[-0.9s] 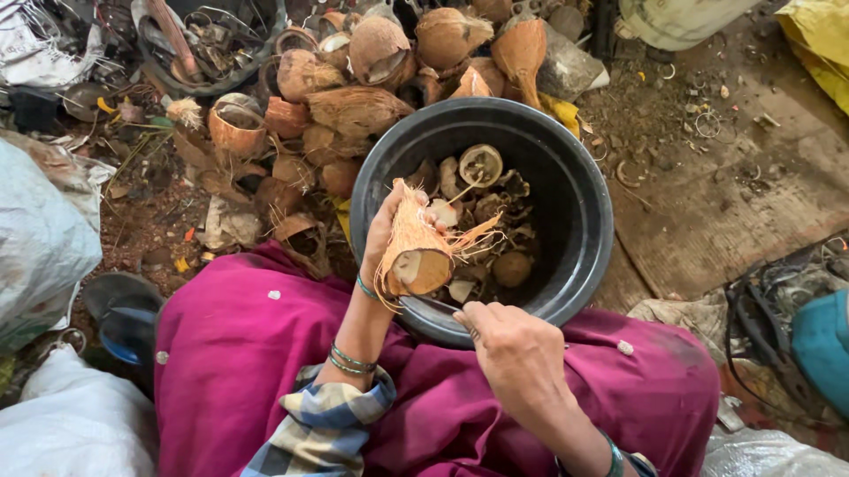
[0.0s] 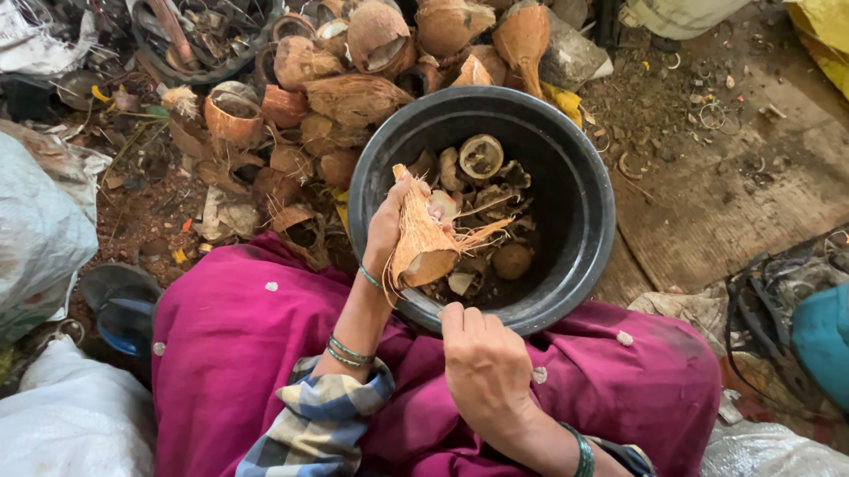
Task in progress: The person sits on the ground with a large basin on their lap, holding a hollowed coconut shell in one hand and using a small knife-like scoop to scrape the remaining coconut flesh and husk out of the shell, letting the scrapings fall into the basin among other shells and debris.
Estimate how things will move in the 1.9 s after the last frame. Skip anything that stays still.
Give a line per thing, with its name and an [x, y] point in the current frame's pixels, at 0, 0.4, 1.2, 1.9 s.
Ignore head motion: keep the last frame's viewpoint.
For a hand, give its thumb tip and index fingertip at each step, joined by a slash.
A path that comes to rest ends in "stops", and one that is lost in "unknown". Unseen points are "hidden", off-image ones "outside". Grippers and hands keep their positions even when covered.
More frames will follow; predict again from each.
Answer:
small metal scraping knife: [447, 293] [447, 291] [467, 302] hidden
left hand: [402, 177]/[423, 193] [386, 173]/[406, 184] [388, 183]/[414, 200] [399, 189]/[424, 203]
right hand: [457, 328]/[456, 326] [462, 306]/[466, 309] [485, 315]/[491, 315] [465, 342]/[462, 340]

